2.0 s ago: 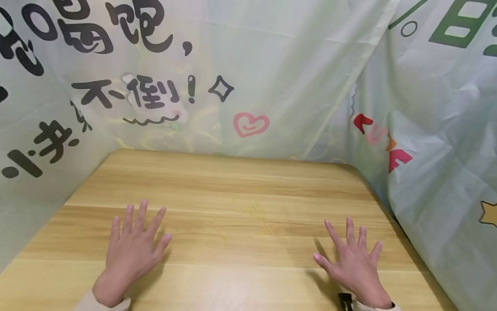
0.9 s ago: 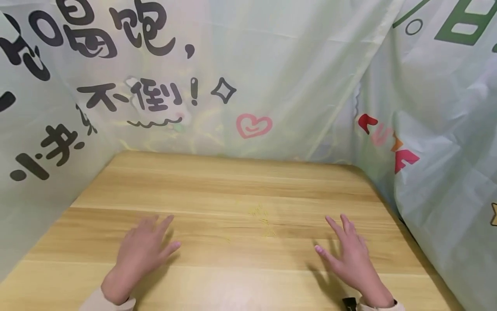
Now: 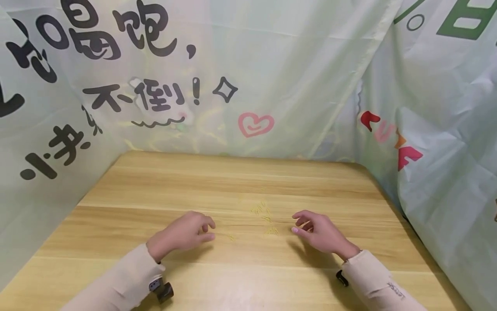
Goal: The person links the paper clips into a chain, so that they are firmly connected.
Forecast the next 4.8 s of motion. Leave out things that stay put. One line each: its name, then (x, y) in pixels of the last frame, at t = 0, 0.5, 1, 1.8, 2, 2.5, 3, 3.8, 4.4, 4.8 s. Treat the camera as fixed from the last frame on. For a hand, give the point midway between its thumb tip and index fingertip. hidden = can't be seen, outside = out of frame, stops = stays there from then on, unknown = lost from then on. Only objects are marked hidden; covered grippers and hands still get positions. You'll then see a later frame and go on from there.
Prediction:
yellow paper clip: (229, 238) (229, 238) hidden hidden hidden hidden hidden hidden hidden (237, 222)
yellow paper clip: (273, 232) (273, 232) (273, 232) hidden hidden hidden hidden hidden hidden (269, 222)
left hand: (218, 234) (233, 240) (237, 246) (234, 246) (234, 246) (230, 243) (232, 243) (227, 246) (234, 242) (235, 229)
right hand: (297, 226) (286, 229) (278, 234) (279, 235) (281, 236) (281, 236) (279, 237) (280, 236) (279, 234) (275, 227)

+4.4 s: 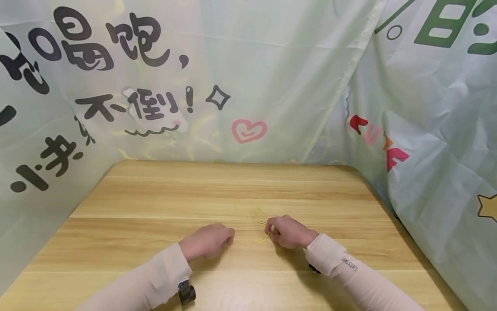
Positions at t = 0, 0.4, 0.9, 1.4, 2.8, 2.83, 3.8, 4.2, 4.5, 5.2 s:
yellow paper clip: hidden (232, 226) (235, 220) (237, 219) (245, 219) (245, 219) (243, 220) (246, 226) stops
yellow paper clip: hidden (265, 225) (263, 219) (259, 213) (250, 214) (250, 214) (252, 214) (252, 217) (250, 220) (250, 230)
left hand: (229, 247) (231, 234) (234, 226) (238, 222) (249, 220) (249, 219) (246, 222) (251, 231) (256, 232) (253, 235)
right hand: (274, 237) (270, 230) (267, 224) (263, 218) (255, 218) stops

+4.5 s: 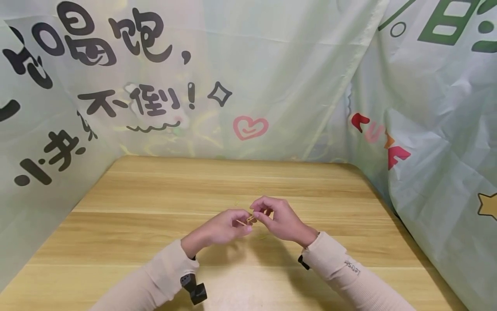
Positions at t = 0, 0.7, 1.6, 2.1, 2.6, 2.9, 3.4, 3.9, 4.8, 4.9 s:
yellow paper clip: (242, 223) (244, 224) (237, 225) (233, 225) (225, 227) stops
left hand: (257, 228) (254, 231) (244, 231) (240, 232) (233, 233) stops
right hand: (256, 214) (257, 215) (265, 234) (266, 236) (267, 237) (268, 239) (266, 242) (268, 245) stops

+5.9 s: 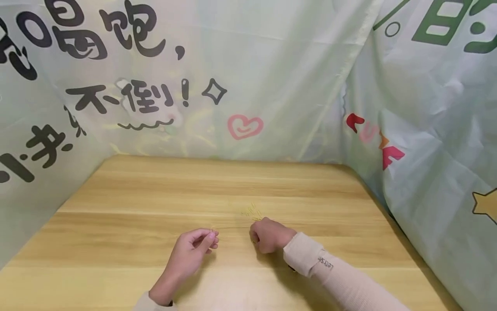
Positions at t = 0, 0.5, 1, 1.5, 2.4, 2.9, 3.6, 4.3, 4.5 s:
yellow paper clip: (214, 231) (215, 231) (222, 236) (220, 236) (237, 236) (242, 225) (238, 216) (237, 216) hidden
yellow paper clip: hidden hidden hidden hidden (243, 222) (249, 209) (244, 202) stops
yellow paper clip: hidden hidden hidden (253, 221) (260, 209) (259, 203) (253, 201) stops
left hand: (219, 238) (222, 237) (229, 243) (227, 244) (248, 231) (254, 218) (249, 211) (247, 210) (245, 207)
right hand: (266, 245) (266, 245) (265, 245) (257, 227) (261, 209) (260, 204) (256, 198) stops

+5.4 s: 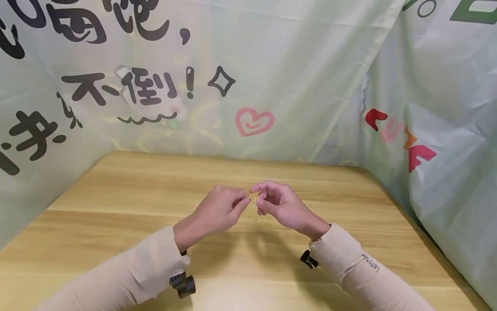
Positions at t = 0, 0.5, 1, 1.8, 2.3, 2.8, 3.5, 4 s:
yellow paper clip: (252, 196) (250, 199) (251, 195) (252, 197) (253, 195) (253, 196) (255, 199) (259, 206)

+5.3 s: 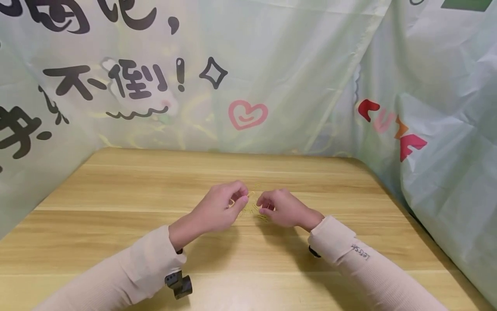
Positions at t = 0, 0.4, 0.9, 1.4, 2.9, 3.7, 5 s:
yellow paper clip: (231, 203) (239, 209) (239, 211) (233, 213) hidden hidden hidden
yellow paper clip: (261, 217) (260, 217) (260, 216) (257, 202) (252, 200) stops
left hand: (252, 200) (251, 199) (250, 198) (247, 200) (243, 202) (239, 202) (239, 203)
right hand: (262, 210) (265, 219) (268, 220) (262, 204) (255, 197) stops

